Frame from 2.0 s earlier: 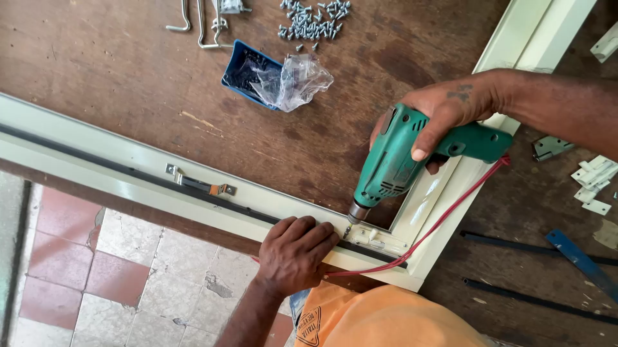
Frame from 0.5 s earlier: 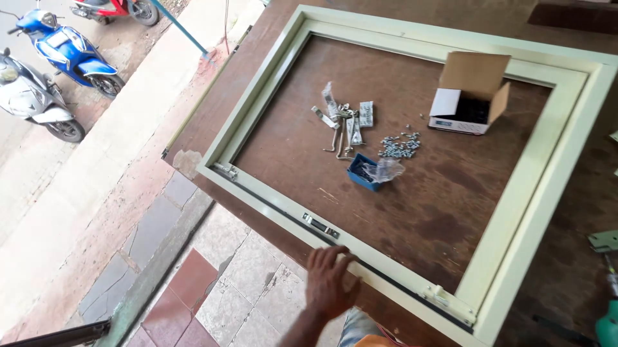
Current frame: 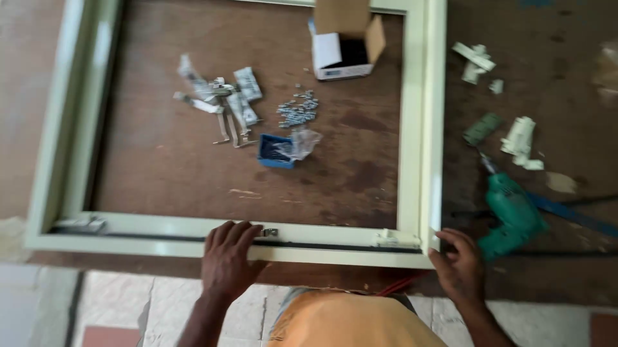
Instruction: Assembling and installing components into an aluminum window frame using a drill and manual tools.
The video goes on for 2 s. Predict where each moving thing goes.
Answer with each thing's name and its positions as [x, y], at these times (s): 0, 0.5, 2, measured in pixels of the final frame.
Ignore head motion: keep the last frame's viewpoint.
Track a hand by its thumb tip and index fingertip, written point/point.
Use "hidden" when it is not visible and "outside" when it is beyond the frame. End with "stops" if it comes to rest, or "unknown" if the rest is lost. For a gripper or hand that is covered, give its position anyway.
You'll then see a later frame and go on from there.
cream aluminum window frame: [266, 243] [278, 236] [271, 240]
left hand: [268, 264]/[259, 224] [273, 260]/[268, 220] [245, 253]/[217, 255]
right hand: [431, 250]/[438, 233] [391, 230]/[409, 230] [433, 182]/[459, 163]

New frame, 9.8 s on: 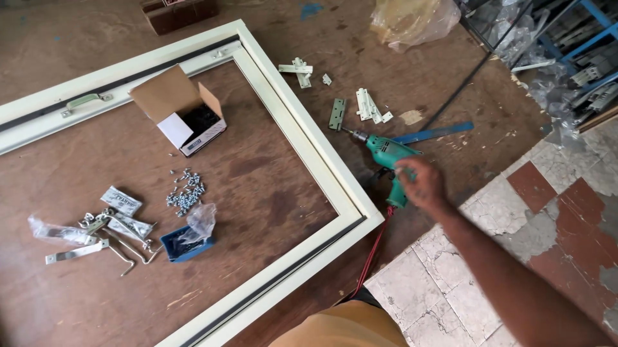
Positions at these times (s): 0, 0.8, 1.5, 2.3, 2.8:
blue hacksaw blade: [435, 133] [492, 84] [338, 153] [329, 166] [338, 158]
long black strip: [226, 307] [246, 308] [236, 312] [228, 316] [227, 317]
right hand: [398, 171]/[397, 168] [457, 94]/[459, 88] [314, 162]/[308, 157] [319, 193]/[306, 162] [333, 192]/[329, 190]

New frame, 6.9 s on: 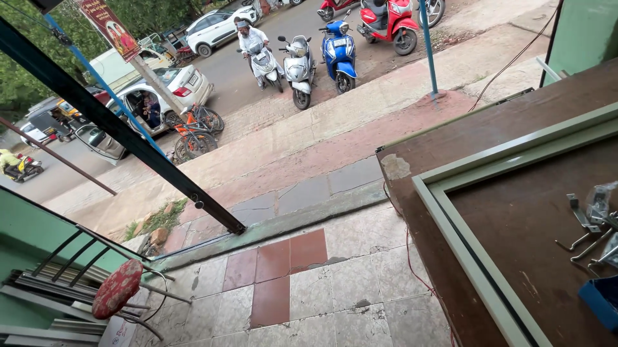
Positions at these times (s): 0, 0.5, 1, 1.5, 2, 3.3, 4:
long black strip: hidden hidden [467, 247] [551, 336] [561, 339] [551, 337] [563, 332]

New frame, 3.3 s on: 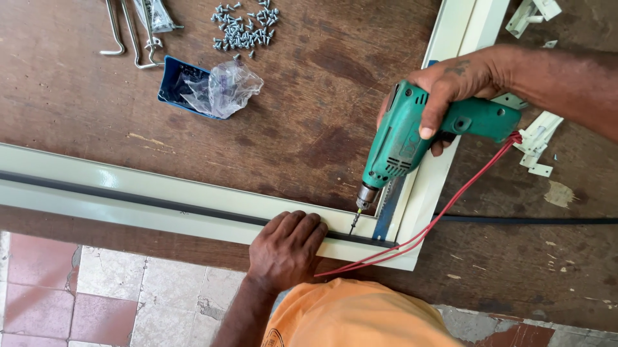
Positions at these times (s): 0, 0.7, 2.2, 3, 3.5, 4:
green electric drill: [408, 133] [400, 139] [396, 148] [442, 167] [447, 165] [504, 172]
long black strip: [164, 204] [161, 191] [156, 190] [171, 200] [174, 197] [169, 188]
left hand: [319, 242]/[321, 220] [318, 239]/[321, 220] [323, 244]/[319, 223] [315, 242]/[318, 221] [315, 240]/[318, 222] [350, 252]/[349, 221]
right hand: [422, 139]/[392, 119] [419, 149]/[371, 136] [415, 159]/[366, 142] [468, 180]/[412, 160] [467, 179]/[416, 158] [536, 204]/[474, 150]

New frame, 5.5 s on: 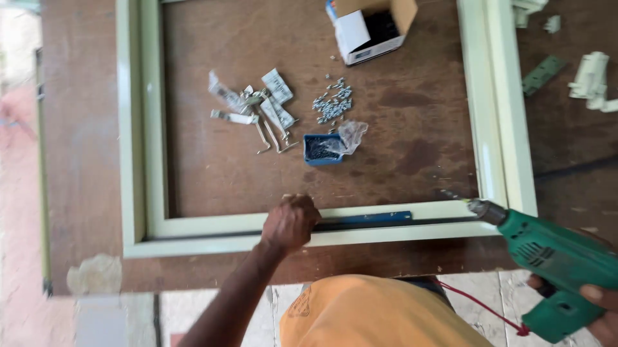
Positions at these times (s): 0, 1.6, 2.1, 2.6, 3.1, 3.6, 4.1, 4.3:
green electric drill: [555, 262] hidden hidden hidden [469, 289] [479, 296] [484, 282] [494, 277]
small blue screw box with plastic wrap: [323, 149] [323, 149] [323, 149] [323, 149] [323, 149] [323, 149] [323, 149] [289, 136]
black screw: hidden hidden hidden [313, 166] [353, 201] [357, 205] [378, 191] [391, 184]
left hand: [308, 220]/[315, 222] [385, 20]/[396, 21] [368, 27]/[369, 15] [309, 166]/[306, 157] [345, 197]/[342, 183] [351, 195]/[348, 179] [321, 175]/[328, 125] [285, 154]/[280, 114]

